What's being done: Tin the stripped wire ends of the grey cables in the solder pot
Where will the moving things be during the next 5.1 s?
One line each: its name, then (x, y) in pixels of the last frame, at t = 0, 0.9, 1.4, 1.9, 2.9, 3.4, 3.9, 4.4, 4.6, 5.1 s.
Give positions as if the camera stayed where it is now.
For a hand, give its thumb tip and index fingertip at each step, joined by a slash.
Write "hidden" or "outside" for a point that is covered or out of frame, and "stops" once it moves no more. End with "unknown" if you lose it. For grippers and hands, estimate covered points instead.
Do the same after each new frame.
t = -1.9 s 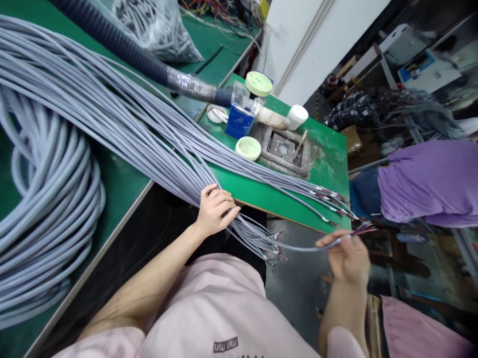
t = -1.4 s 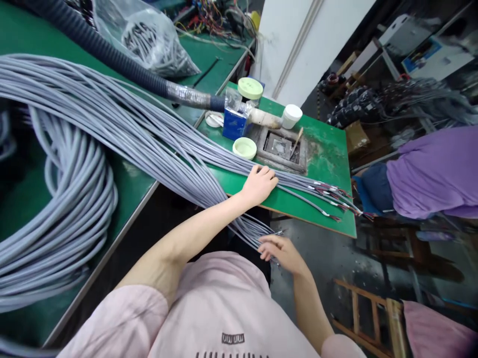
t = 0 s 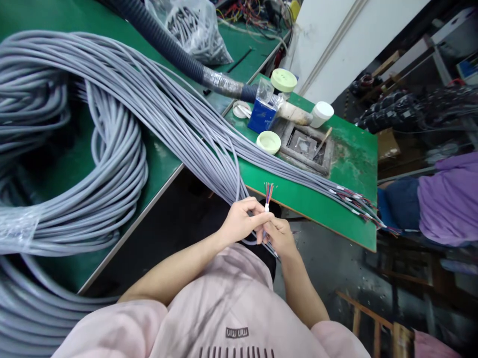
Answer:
grey cable with stripped wire ends: (266, 214) (269, 218) (267, 218) (265, 218) (278, 210) (288, 204) (303, 171) (303, 175) (302, 175) (326, 167)
left hand: (274, 215)/(265, 220) (272, 198)/(265, 199) (272, 200)/(269, 199) (271, 200)/(264, 199) (273, 203)/(266, 206) (254, 188)/(252, 192) (256, 181)/(259, 180) stops
right hand: (263, 221)/(256, 233) (268, 222)/(261, 233) (265, 222)/(257, 233) (261, 222)/(254, 232) (272, 207)/(267, 203) (278, 195)/(277, 203) (284, 146)/(285, 152) (277, 141)/(276, 145) (277, 141)/(276, 144) (314, 138)/(314, 139)

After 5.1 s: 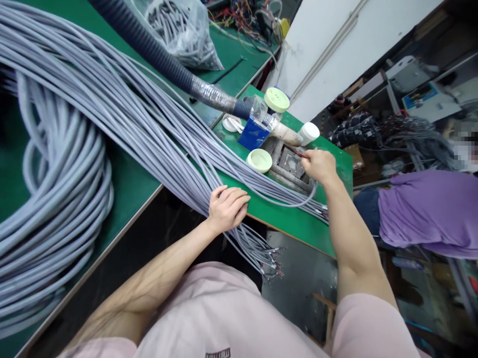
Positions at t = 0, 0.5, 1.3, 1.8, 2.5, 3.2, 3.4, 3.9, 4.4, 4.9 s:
grey cable with stripped wire ends: (314, 189) (309, 191) (304, 191) (297, 192) (311, 190) (313, 188) (316, 196) (282, 235) (276, 237) (269, 236)
left hand: (245, 206)/(251, 199) (244, 207)/(251, 200) (245, 205)/(250, 200) (245, 206)/(251, 201) (245, 206)/(250, 201) (244, 206)/(251, 201) (245, 206)/(251, 202) (274, 222)/(271, 212) (268, 216)/(264, 215) (273, 233)/(279, 228)
right hand: (304, 160)/(303, 161) (299, 164)/(300, 164) (278, 159)/(280, 164) (265, 160)/(264, 162) (297, 162)/(297, 161) (301, 162)/(300, 164) (304, 170)/(304, 179) (273, 213)/(274, 227) (279, 235)/(269, 240) (271, 241)/(264, 254)

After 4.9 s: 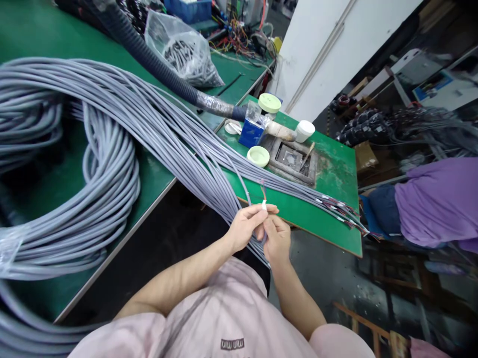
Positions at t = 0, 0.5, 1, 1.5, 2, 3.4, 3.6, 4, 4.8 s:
grey cable with stripped wire ends: (264, 214) (259, 236) (253, 232) (252, 232) (255, 233) (264, 231) (265, 231) (264, 231) (249, 210)
left hand: (266, 209)/(273, 208) (261, 237)/(268, 247) (257, 232)/(258, 245) (257, 234)/(258, 242) (264, 236)/(263, 238) (271, 234)/(271, 234) (272, 234)/(272, 234) (274, 234)/(272, 233) (255, 202)/(256, 211)
right hand: (265, 218)/(261, 231) (268, 222)/(257, 218) (258, 209)/(258, 208) (270, 211)/(268, 210) (284, 201)/(281, 207) (271, 213)/(273, 214) (274, 213)/(272, 217) (301, 212)/(300, 219) (258, 222)/(247, 216)

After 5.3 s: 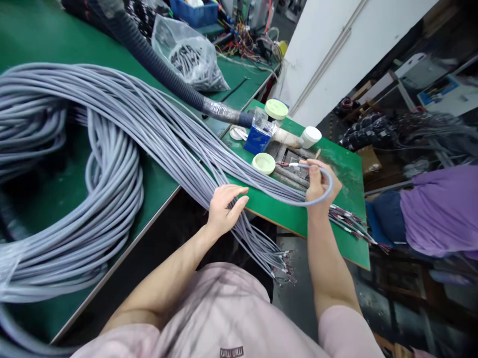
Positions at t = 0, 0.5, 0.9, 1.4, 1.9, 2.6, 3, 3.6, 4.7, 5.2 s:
grey cable with stripped wire ends: (321, 171) (302, 143) (295, 140) (295, 140) (303, 145) (313, 150) (336, 169) (272, 243) (267, 244) (265, 243)
left hand: (247, 198)/(249, 192) (248, 200)/(252, 197) (248, 202)/(251, 199) (247, 203)/(250, 200) (247, 202)/(251, 198) (247, 202)/(252, 198) (246, 201)/(249, 200) (271, 227)/(276, 222) (268, 226)/(265, 231) (267, 224)/(263, 230)
right hand: (314, 166)/(307, 161) (286, 141)/(282, 145) (278, 139)/(276, 144) (279, 139)/(277, 144) unknown

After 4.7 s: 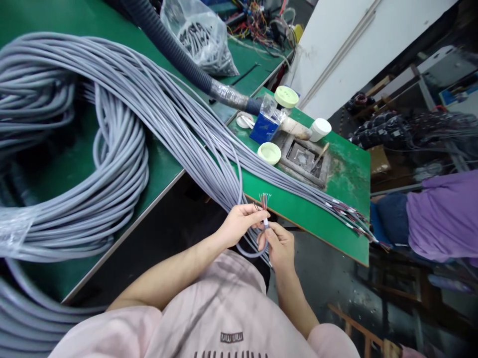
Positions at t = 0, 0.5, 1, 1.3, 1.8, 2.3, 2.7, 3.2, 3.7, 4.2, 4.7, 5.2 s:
grey cable with stripped wire ends: (267, 231) (265, 230) (260, 230) (260, 230) (260, 228) (261, 228) (261, 227) (264, 225) (265, 223) (300, 190) (295, 176) (294, 175)
left hand: (269, 212)/(266, 219) (269, 211)/(264, 217) (263, 206)/(260, 216) (262, 205)/(260, 215) (261, 204)/(262, 213) (262, 204)/(262, 211) (262, 203)/(260, 210) (263, 203)/(257, 211) (261, 202)/(256, 205) (253, 184)/(255, 174) (250, 189)/(254, 186) (251, 190)/(254, 187)
right hand: (265, 229)/(257, 226) (264, 228)/(256, 227) (259, 231)/(253, 231) (259, 231)/(252, 231) (259, 230)/(253, 229) (260, 230)/(254, 229) (260, 229)/(254, 228) (259, 228)/(259, 210) (261, 222)/(259, 204) (287, 170)/(283, 161) (277, 156)/(273, 151) (274, 157)/(271, 153)

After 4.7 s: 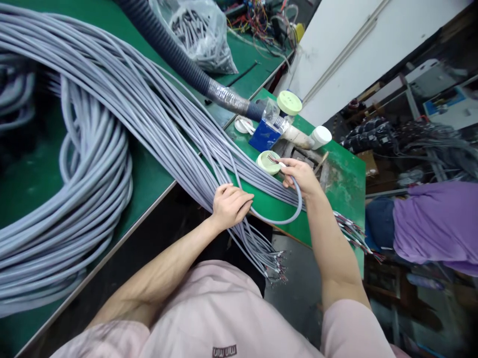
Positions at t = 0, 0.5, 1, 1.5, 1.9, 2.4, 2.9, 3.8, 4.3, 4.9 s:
grey cable with stripped wire ends: (298, 191) (296, 190) (319, 191) (323, 192) (320, 190) (307, 221) (267, 254) (268, 260) stops
left hand: (249, 203)/(253, 198) (250, 203)/(253, 200) (249, 204)/(253, 197) (250, 202)/(256, 195) (250, 201)/(255, 195) (252, 204)/(254, 197) (268, 231)/(265, 240) (274, 235)/(269, 239) stops
right hand: (279, 169)/(275, 162) (276, 170)/(272, 164) (303, 170)/(300, 161) (313, 168)/(310, 165) (309, 170)/(306, 166) (301, 208)/(315, 180) (262, 252)/(276, 222) (262, 259)/(276, 229) stops

